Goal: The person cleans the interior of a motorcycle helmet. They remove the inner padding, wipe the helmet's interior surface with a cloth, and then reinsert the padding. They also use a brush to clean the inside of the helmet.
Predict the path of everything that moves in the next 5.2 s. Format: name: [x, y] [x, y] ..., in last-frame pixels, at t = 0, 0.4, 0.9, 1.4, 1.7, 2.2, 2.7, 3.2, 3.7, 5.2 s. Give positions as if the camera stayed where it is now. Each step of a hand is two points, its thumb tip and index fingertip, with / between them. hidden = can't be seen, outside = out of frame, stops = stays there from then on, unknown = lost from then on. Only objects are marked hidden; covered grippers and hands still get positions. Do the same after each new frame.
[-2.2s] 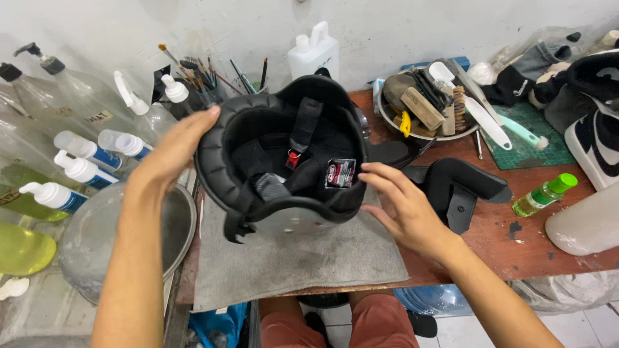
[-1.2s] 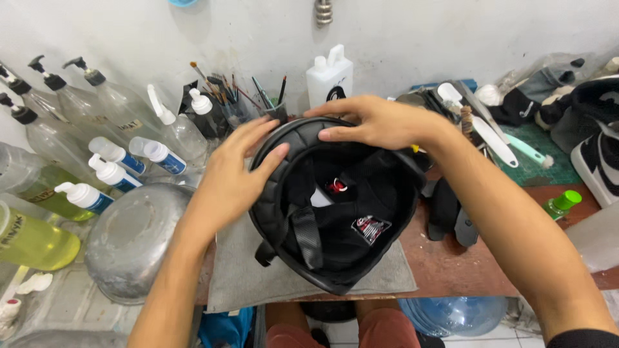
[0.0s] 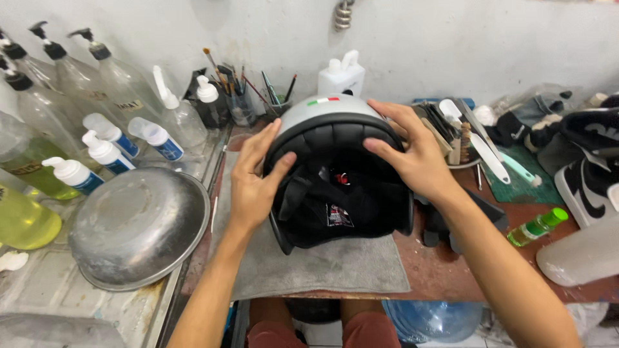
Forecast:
silver motorcycle helmet with black lining: [339, 174] [340, 177] [344, 174] [338, 179] [347, 183] [344, 180] [339, 177] [340, 177] [351, 181] [302, 207]
black padded helmet cheek pad: [440, 220] [440, 220] [440, 220] [440, 220] [440, 220] [440, 220] [440, 220] [440, 220] [471, 206] [356, 206]
left hand: [293, 154]/[278, 121] [294, 161]/[273, 125] [302, 174]/[272, 124] [296, 186]/[266, 143] [323, 204]/[301, 160] [322, 202]/[298, 158] [312, 203]/[284, 159] [320, 208]/[288, 162] [330, 201]/[300, 169] [313, 156]/[320, 119]
right hand: [366, 143]/[373, 102] [368, 137]/[370, 104] [388, 195]/[401, 133] [401, 200]/[403, 176] [419, 178]/[408, 174] [409, 178]/[405, 156] [405, 180]/[398, 167] [406, 178]/[398, 168] [477, 194]/[486, 182] [349, 218]/[357, 195]

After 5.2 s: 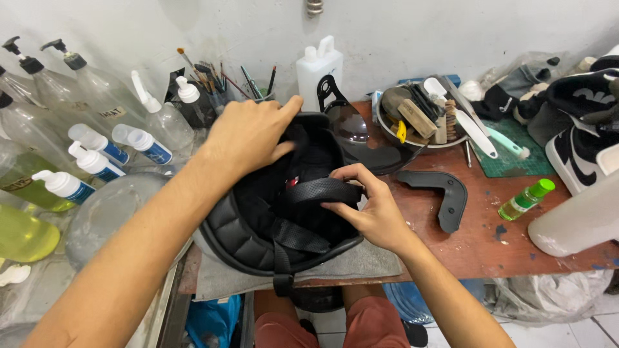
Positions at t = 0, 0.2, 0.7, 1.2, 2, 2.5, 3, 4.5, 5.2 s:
silver motorcycle helmet with black lining: [280, 198] [274, 194] [264, 198] [261, 212] [279, 195] [294, 178] [304, 164] [298, 170] [288, 189]
black padded helmet cheek pad: [322, 191] [319, 190] [323, 155] [321, 138] [279, 115] [294, 107] [295, 111] [289, 103] [310, 108]
wooden brush with brown bristles: [445, 124] [445, 124] [445, 124] [445, 124] [445, 124] [436, 118] [426, 112] [425, 113] [386, 67]
wooden brush with dark bristles: [417, 118] [417, 118] [417, 118] [417, 118] [417, 118] [406, 107] [366, 143] stops
left hand: [287, 147]/[290, 109] [282, 124]/[276, 111] [255, 138]/[268, 113] [286, 142]/[293, 117] [257, 137]/[254, 97] [272, 132]/[269, 89] [274, 136]/[271, 88] [264, 132]/[257, 87] [279, 120]/[299, 119]
right hand: [325, 205]/[331, 182] [324, 202]/[329, 178] [336, 174]/[346, 150] [347, 148]/[344, 140] [449, 112]/[446, 95] [419, 124]/[415, 91] [451, 115]/[444, 116] [412, 126]/[428, 122] [374, 89]/[393, 39]

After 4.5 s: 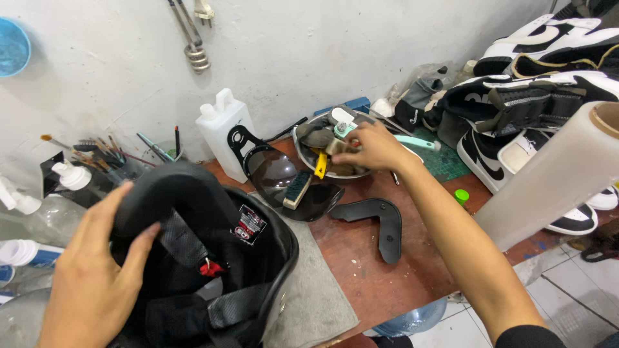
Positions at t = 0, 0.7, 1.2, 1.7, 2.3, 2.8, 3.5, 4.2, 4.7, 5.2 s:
silver motorcycle helmet with black lining: [198, 276] [184, 312] [184, 312] [184, 312] [184, 312] [184, 312] [225, 314] [204, 310] [185, 327] [195, 329]
black padded helmet cheek pad: [176, 190] [200, 193] [191, 192] [176, 212] [126, 188] [71, 230] hidden hidden hidden hidden
wooden brush with brown bristles: [341, 148] [232, 177] [208, 194] [129, 313] [180, 259] [235, 291] [243, 262] [243, 291] [229, 305] [253, 292]
left hand: [152, 234]/[127, 185] [168, 214]/[197, 200] [160, 216]/[194, 219] [162, 231]/[203, 233] [102, 237]/[148, 223] [32, 264]/[56, 261] [212, 244]/[161, 200] [206, 322]/[231, 285] [244, 325]/[221, 334] [198, 311]/[207, 297]
right hand: [332, 164]/[348, 153] [255, 173]/[259, 118] [226, 159]/[211, 150] [204, 248]/[174, 224] [225, 239]/[199, 199] [261, 270]/[240, 237] [259, 258]/[242, 225] [245, 269]/[250, 226] [234, 281]/[244, 238] [263, 268]/[260, 230]

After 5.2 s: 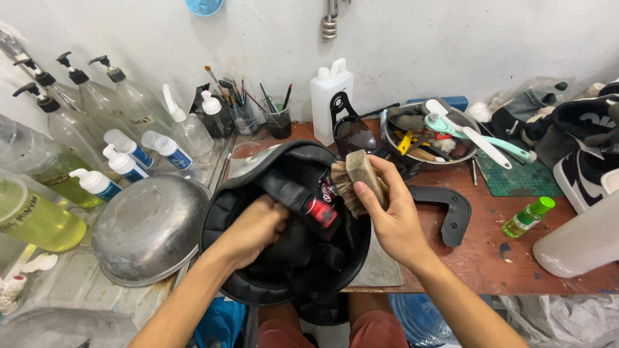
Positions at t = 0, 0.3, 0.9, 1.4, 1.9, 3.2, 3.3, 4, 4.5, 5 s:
silver motorcycle helmet with black lining: [285, 222] [283, 229] [289, 230] [285, 224] [283, 215] [296, 189] [298, 189] [306, 188] [298, 190] [297, 190]
black padded helmet cheek pad: hidden hidden hidden hidden hidden [205, 183] [205, 183] [205, 183] [193, 104] [279, 113]
wooden brush with brown bristles: [359, 182] [328, 232] [332, 184] [382, 142] [397, 175] [388, 236] stops
left hand: [291, 211]/[295, 208] [294, 221]/[307, 218] [290, 200]/[320, 210] [278, 205]/[283, 186] [282, 212]/[275, 212] [271, 140]/[274, 133] [272, 140]/[273, 134] [250, 145]/[252, 130] [208, 118]/[183, 87] [300, 127]/[284, 86]
right hand: [357, 184]/[361, 156] [335, 244]/[316, 215] [336, 194]/[325, 174] [384, 153]/[378, 120] [394, 181]/[418, 157] [337, 125]/[344, 125] [338, 126]/[347, 127] [351, 128]/[358, 126] [341, 133]/[345, 125] [346, 130]/[345, 116]

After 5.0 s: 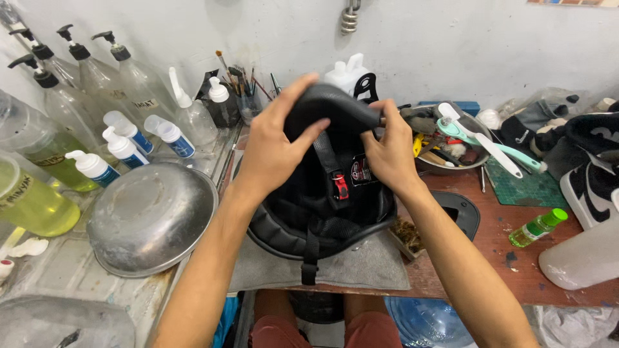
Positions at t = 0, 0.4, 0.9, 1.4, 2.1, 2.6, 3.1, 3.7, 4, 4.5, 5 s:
silver motorcycle helmet with black lining: [319, 189] [315, 196] [315, 196] [320, 198] [316, 187] [316, 183] [321, 190] [319, 200] [317, 203] [318, 210] [309, 211]
black padded helmet cheek pad: [327, 106] [332, 157] [329, 170] [324, 152] [322, 142] [327, 138] [322, 143] [330, 154] [332, 153] [337, 157] [326, 154]
left hand: [328, 123]/[315, 78] [312, 163]/[327, 149] [300, 181]/[311, 167] [294, 156]/[307, 143] [290, 148]/[295, 128] [301, 143]/[294, 126] [306, 167]/[299, 133] [325, 168]/[325, 148] [328, 165]/[327, 149] [322, 172]/[318, 154] [311, 156]/[306, 152]
right hand: [368, 129]/[368, 114] [339, 162]/[339, 141] [340, 163]/[347, 149] [340, 161]/[342, 140] [349, 155]/[352, 139] [352, 155]/[360, 147] [351, 148]/[351, 143] [359, 139]/[355, 130] [362, 138]/[359, 133] [346, 144]/[344, 131] [340, 143]/[334, 134]

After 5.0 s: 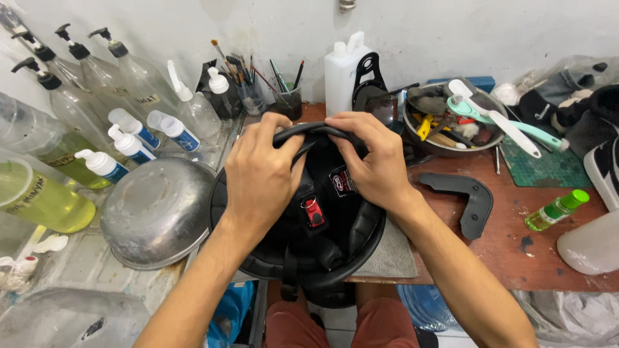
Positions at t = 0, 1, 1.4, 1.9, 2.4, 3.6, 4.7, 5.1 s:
silver motorcycle helmet with black lining: [300, 205] [301, 209] [297, 207] [297, 209] [294, 209] [292, 196] [299, 191] [300, 192]
black padded helmet cheek pad: [311, 145] [321, 145] [314, 144] [318, 146] [312, 147] [286, 147] [298, 131] [303, 135]
left hand: [305, 146]/[299, 142] [316, 138]/[312, 139] [309, 136]/[305, 139] [317, 133]/[313, 141] [307, 130]/[303, 143] [283, 161]/[277, 151] [291, 133]/[289, 134] [297, 138]/[292, 137]
right hand: [333, 131]/[326, 122] [338, 137]/[335, 126] [331, 136]/[328, 126] [338, 138]/[335, 128] [334, 137]/[330, 127] [301, 149]/[298, 137] [310, 129]/[316, 128] [322, 120]/[329, 109]

